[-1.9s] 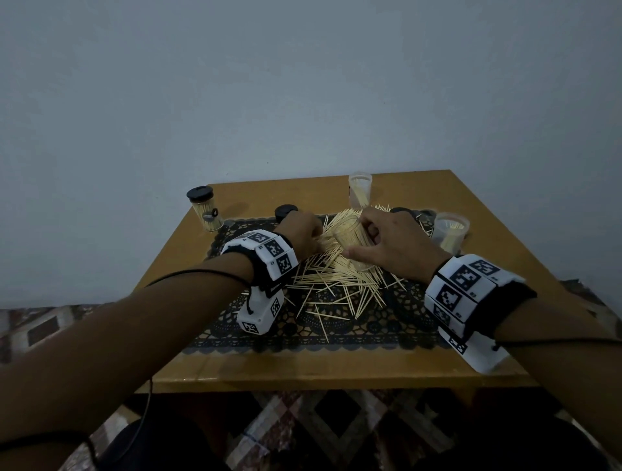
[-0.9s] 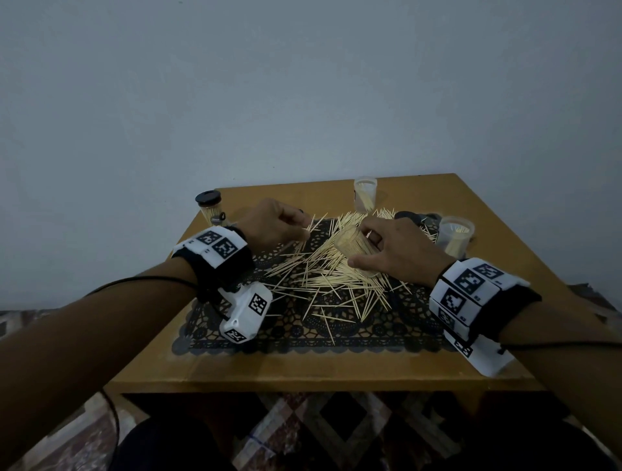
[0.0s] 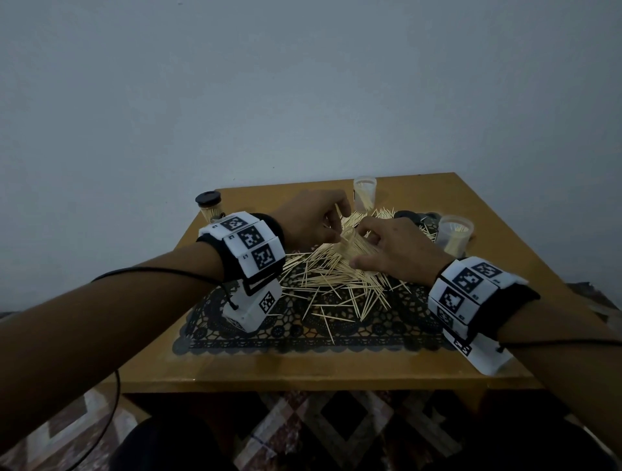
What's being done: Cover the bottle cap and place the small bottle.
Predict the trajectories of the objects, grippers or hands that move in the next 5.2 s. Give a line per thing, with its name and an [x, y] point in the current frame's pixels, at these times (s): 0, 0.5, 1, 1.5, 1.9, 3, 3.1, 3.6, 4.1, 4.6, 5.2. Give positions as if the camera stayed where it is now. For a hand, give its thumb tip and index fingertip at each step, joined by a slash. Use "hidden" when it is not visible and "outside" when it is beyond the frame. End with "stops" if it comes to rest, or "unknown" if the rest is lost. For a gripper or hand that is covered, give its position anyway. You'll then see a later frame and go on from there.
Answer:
small clear bottle full of toothpicks: [358, 250] [359, 249] [360, 244] [365, 245] [365, 246] [362, 236] [364, 240] [364, 242] [361, 240] stops
loose wooden toothpicks: [335, 269] [347, 276] stops
left hand: [339, 240]/[345, 217] [349, 241]/[363, 211] [337, 248]/[346, 205] [337, 251]/[362, 214] [344, 243]/[359, 213] [341, 263]/[353, 221] [344, 269]/[358, 230] [341, 258]/[350, 216] [338, 253]/[347, 207] [342, 256]/[351, 212] [333, 240]/[347, 204]
right hand: [348, 261]/[355, 233] [344, 255]/[361, 238] [347, 253]/[362, 230] [344, 261]/[362, 227] [345, 269]/[361, 233] [352, 259]/[367, 232] [354, 261]/[367, 231] [350, 264]/[367, 234] [348, 260]/[364, 233] [347, 258]/[359, 233] [345, 257]/[358, 233]

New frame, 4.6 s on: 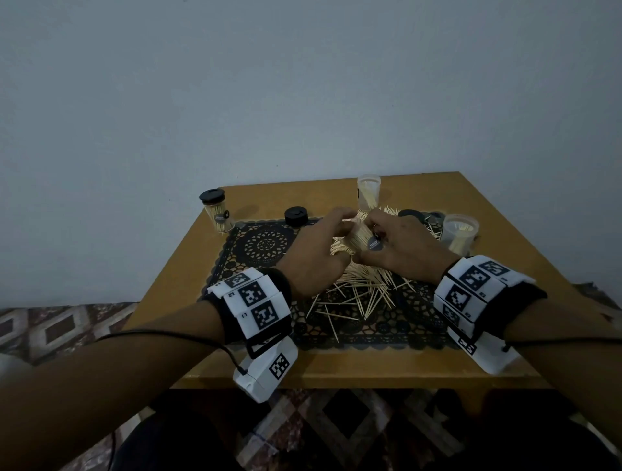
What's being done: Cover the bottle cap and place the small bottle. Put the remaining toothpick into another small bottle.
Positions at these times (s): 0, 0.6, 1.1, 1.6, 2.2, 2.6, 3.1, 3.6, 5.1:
small clear bottle full of toothpicks: [364, 238] [364, 236] [439, 216] [531, 265] [512, 273] [401, 254] [354, 267] [341, 270] [323, 263]
dark brown bottle cap: hidden hidden [447, 282] [454, 280] [433, 254] [388, 205] [353, 229] [335, 232] [309, 231]
left hand: [346, 254]/[356, 210] [337, 237]/[352, 201] [316, 232]/[334, 213] [446, 283]/[461, 258] [433, 263]/[441, 240] [387, 203]/[378, 197] [345, 239]/[353, 217] [340, 241]/[335, 231] [314, 243]/[320, 219]
right hand: [351, 256]/[363, 232] [349, 255]/[362, 231] [424, 233]/[440, 215] [503, 286]/[511, 264] [479, 285]/[484, 258] [383, 261]/[384, 239] [339, 267]/[345, 248] [328, 272]/[334, 257] [319, 263]/[315, 240]

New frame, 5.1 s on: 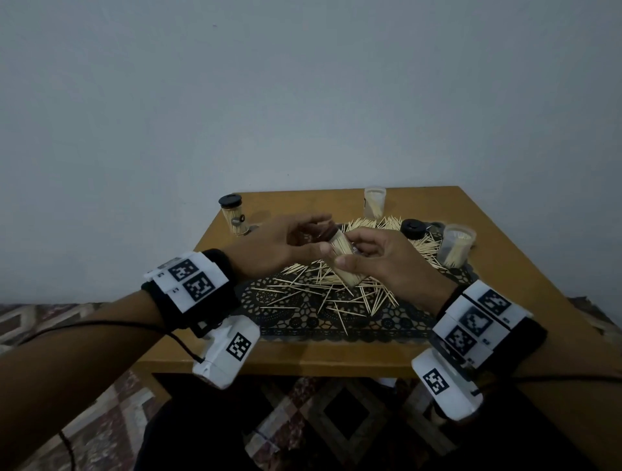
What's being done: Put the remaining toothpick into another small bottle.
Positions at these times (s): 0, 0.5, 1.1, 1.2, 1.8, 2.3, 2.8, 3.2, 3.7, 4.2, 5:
small clear bottle full of toothpicks: [344, 258] [321, 244] [271, 212] [274, 212] [277, 210] stops
dark brown bottle cap: [328, 233] [314, 216] [266, 195] [269, 196] [274, 195] stops
translucent plastic bottle: [456, 246] [456, 246] [456, 246] [456, 246] [456, 246] [456, 246] [451, 250] [447, 231] [449, 234] [441, 218] [455, 209]
loose wooden toothpicks: [335, 277] [335, 277] [335, 277] [335, 277] [335, 277] [335, 277] [335, 277] [375, 260] [378, 258] [386, 252] [412, 256]
left hand: [331, 244]/[335, 224] [323, 242]/[321, 222] [275, 209]/[259, 195] [278, 207]/[262, 197] [288, 207]/[262, 198] [284, 208]/[277, 195] [298, 230]/[304, 225] [320, 299]/[320, 252] [332, 307]/[329, 251] [353, 279]/[353, 249] [418, 267]/[418, 259]
right hand: [335, 262]/[331, 242] [314, 255]/[322, 234] [372, 219]/[377, 204] [378, 217]/[381, 201] [389, 211]/[392, 199] [432, 206]/[434, 197] [434, 241]/[466, 211] [435, 234]/[459, 218] [438, 238]/[459, 217] [427, 220]/[449, 203] [438, 211]/[455, 196]

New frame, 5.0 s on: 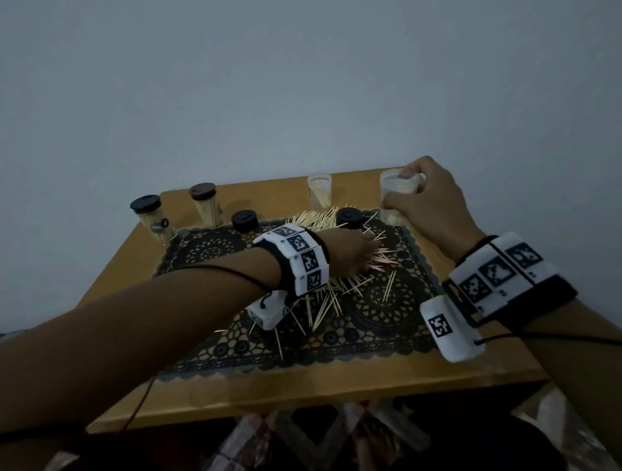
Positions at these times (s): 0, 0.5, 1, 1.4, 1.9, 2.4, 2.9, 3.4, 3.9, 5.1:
translucent plastic bottle: [398, 195] [403, 200] [409, 189] [398, 191] [388, 188] [388, 188] [367, 205] [347, 231] [346, 236] [339, 242]
loose wooden toothpicks: [350, 257] [345, 269] [334, 254] [330, 262] [325, 268] [328, 271] [325, 268] [322, 267] [323, 266] [307, 259]
left hand: [367, 263]/[368, 252] [345, 270]/[356, 265] [375, 285]/[389, 262] [351, 280]/[347, 276] [309, 258]/[340, 239] [310, 281]/[356, 263] [314, 276]/[339, 259] [314, 273]/[335, 261] [310, 266]/[332, 251] [309, 234]/[311, 228]
right hand: [380, 198]/[399, 179] [383, 196]/[401, 177] [386, 192]/[406, 172] [379, 189]/[399, 169] [372, 184]/[392, 164] [374, 188]/[393, 165] [357, 204]/[374, 181] [345, 227]/[359, 203] [347, 232]/[360, 209] [345, 256]/[343, 227]

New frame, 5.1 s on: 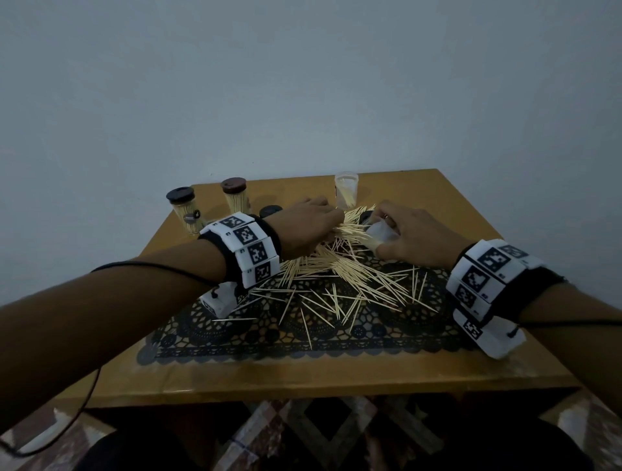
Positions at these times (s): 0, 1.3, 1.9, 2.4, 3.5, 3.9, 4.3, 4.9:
translucent plastic bottle: [381, 235] [360, 244] [359, 243] [357, 242] [361, 241] stops
loose wooden toothpicks: [340, 253] [334, 263] [339, 269] [338, 269] [332, 266] [332, 266] [330, 259] [328, 259]
left hand: [339, 230]/[340, 225] [332, 239]/[349, 202] [335, 251]/[343, 243] [317, 252]/[340, 242] [317, 259]/[348, 246] [303, 245]/[316, 222] [317, 293]/[298, 240] [303, 269]/[302, 242]
right hand: [373, 253]/[371, 225] [352, 260]/[356, 233] [354, 259]/[357, 234] [350, 261]/[356, 235] [352, 263]/[355, 238] [352, 259]/[361, 235] stops

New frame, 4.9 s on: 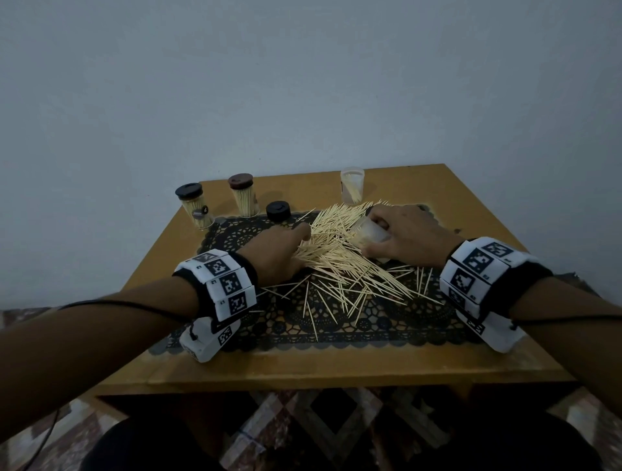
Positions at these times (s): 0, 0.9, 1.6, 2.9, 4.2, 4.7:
translucent plastic bottle: [369, 233] [366, 235] [366, 238] [364, 234] [410, 187] [405, 192]
loose wooden toothpicks: [333, 253] [325, 247] [339, 250] [338, 257] [335, 239] [335, 236]
left hand: [309, 263]/[307, 237] [295, 243]/[299, 234] [341, 238]/[345, 227] [317, 243]/[347, 228] [444, 329]/[467, 296] [367, 296]/[371, 262]
right hand: [357, 252]/[368, 227] [355, 255]/[362, 230] [354, 259]/[361, 233] [356, 255]/[361, 229] [399, 193]/[418, 183] [394, 201]/[412, 189]

